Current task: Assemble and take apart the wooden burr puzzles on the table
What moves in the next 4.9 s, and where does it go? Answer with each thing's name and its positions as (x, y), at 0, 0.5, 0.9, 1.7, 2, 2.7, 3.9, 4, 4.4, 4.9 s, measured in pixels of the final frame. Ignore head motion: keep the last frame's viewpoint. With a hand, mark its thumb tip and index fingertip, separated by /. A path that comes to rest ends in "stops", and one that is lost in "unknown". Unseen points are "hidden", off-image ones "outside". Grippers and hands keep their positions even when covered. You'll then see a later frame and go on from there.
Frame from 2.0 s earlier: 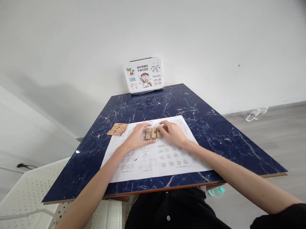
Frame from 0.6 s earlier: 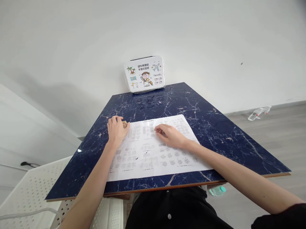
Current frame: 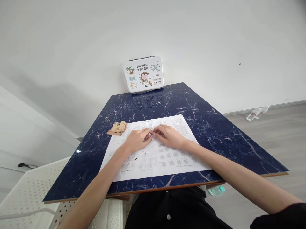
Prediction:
left hand: (152, 136)/(152, 136) (152, 136)/(152, 137) (152, 136)/(151, 138) (151, 137)/(151, 138) (152, 137)/(151, 138) (151, 136)/(151, 138) (152, 137)/(151, 138) (152, 137)/(151, 138) (145, 127)/(144, 129) (133, 122)/(127, 122)

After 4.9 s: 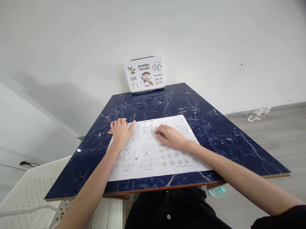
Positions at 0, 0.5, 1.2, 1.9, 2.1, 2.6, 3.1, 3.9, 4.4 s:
brown slotted wooden puzzle piece: hidden hidden (123, 123) (123, 124) (124, 124) (129, 123) (146, 128) (156, 135) (156, 134)
brown notched wooden puzzle piece: hidden hidden hidden hidden hidden hidden (139, 133) (145, 137) (144, 136)
brown notched wooden puzzle piece: hidden hidden hidden hidden hidden hidden (143, 130) (150, 135) (152, 136)
left hand: (134, 122)/(128, 121) (128, 118)/(122, 119) (128, 123)/(115, 121) (128, 125)/(117, 123) (129, 125)/(118, 123) (133, 125)/(124, 119) (149, 135)/(145, 121) (156, 147)/(155, 124) (148, 147)/(147, 127)
right hand: (158, 134)/(156, 137) (158, 134)/(156, 137) (158, 134)/(155, 137) (158, 134)/(155, 137) (157, 135)/(155, 137) (158, 135)/(156, 137) (157, 135)/(155, 137) (154, 142)/(150, 130) (154, 142)/(152, 129)

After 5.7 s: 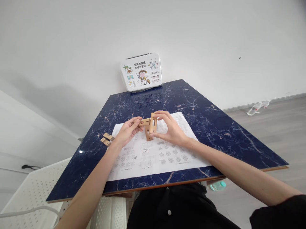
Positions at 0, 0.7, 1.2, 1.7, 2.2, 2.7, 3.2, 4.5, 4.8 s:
brown slotted wooden puzzle piece: (153, 123) (153, 123) (153, 123) (154, 121) (153, 122) (154, 122) (154, 124) (151, 129) (150, 129)
brown notched wooden puzzle piece: (145, 122) (146, 125) (146, 126) (147, 124) (147, 123) (148, 123) (148, 125) (157, 129) (157, 128)
left hand: (141, 120)/(143, 119) (144, 123)/(147, 121) (145, 121)/(146, 126) (144, 121)/(145, 125) (145, 120)/(144, 126) (144, 121)/(145, 125) (144, 122)/(144, 126) (151, 125)/(155, 127) (151, 125)/(155, 126)
right hand: (150, 135)/(152, 119) (150, 138)/(151, 115) (151, 136)/(151, 112) (152, 134)/(153, 111) (150, 136)/(152, 113) (151, 134)/(152, 112) (152, 136)/(151, 116) (150, 142)/(147, 119) (150, 141)/(148, 118)

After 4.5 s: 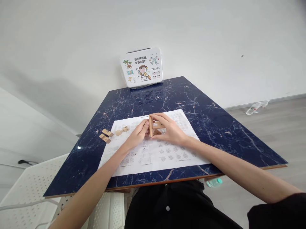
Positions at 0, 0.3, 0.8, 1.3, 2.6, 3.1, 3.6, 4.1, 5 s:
brown slotted wooden puzzle piece: (151, 126) (151, 125) (151, 125) (152, 125) (146, 122) (154, 131) (154, 131) (153, 136) (147, 138)
brown notched wooden puzzle piece: (157, 125) (157, 125) (158, 125) (158, 124) (152, 120) (149, 127) (148, 128) (148, 131) (150, 131)
brown notched wooden puzzle piece: (156, 132) (156, 132) (156, 132) (156, 132) (154, 124) (157, 115) (155, 117) (155, 123) (144, 133)
left hand: (151, 122)/(155, 124) (151, 121)/(155, 123) (151, 121)/(155, 123) (151, 122)/(156, 123) (144, 116)/(146, 120) (147, 119)/(150, 125) (147, 119)/(151, 122) (149, 122)/(153, 125) (148, 121)/(150, 125)
right hand: (150, 139)/(148, 115) (150, 137)/(148, 114) (150, 137)/(148, 114) (150, 137)/(148, 114) (158, 123)/(162, 122) (160, 113)/(163, 119) (159, 113)/(162, 121) (157, 117)/(161, 126) (151, 135)/(153, 136)

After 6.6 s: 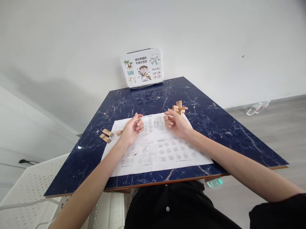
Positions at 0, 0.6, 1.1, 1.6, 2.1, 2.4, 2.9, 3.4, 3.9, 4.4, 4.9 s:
pair of pale notched wooden puzzle pieces: (107, 135) (108, 135) (109, 135) (123, 134) (149, 136) (145, 135) (144, 131) (143, 129) (142, 128) (142, 128) (140, 124)
pale notched wooden puzzle piece: (120, 132) (120, 132) (120, 132) (129, 126) (160, 123) (160, 125) (161, 122) (162, 115) (156, 112) (153, 109) (151, 108)
left hand: (140, 112)/(143, 117) (116, 124)/(114, 123) (119, 138)/(113, 127) (130, 132)/(129, 128) (158, 140)/(155, 128) (151, 142)/(147, 130) (149, 138)/(145, 126) (147, 136)/(143, 124) (146, 135)/(141, 122) (146, 135)/(142, 122) (144, 132)/(139, 118)
right hand: (166, 109)/(169, 114) (154, 127)/(157, 132) (154, 129)/(158, 133) (154, 130)/(157, 133) (153, 132)/(155, 125) (152, 135)/(153, 127) (156, 128)/(156, 126) (156, 123)/(156, 122) (155, 123)/(155, 121) (157, 120)/(156, 118) (156, 121)/(156, 119)

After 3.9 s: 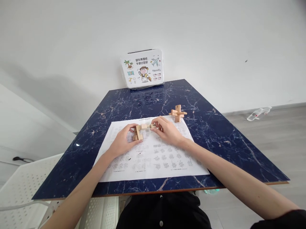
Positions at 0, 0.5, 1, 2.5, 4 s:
pale notched wooden puzzle piece: (148, 127) (149, 124) (148, 124) (143, 123) (142, 130)
left hand: (142, 140)/(138, 126) (142, 140)/(139, 126) (140, 137)/(136, 122) (143, 144)/(141, 130) (141, 147)/(139, 133)

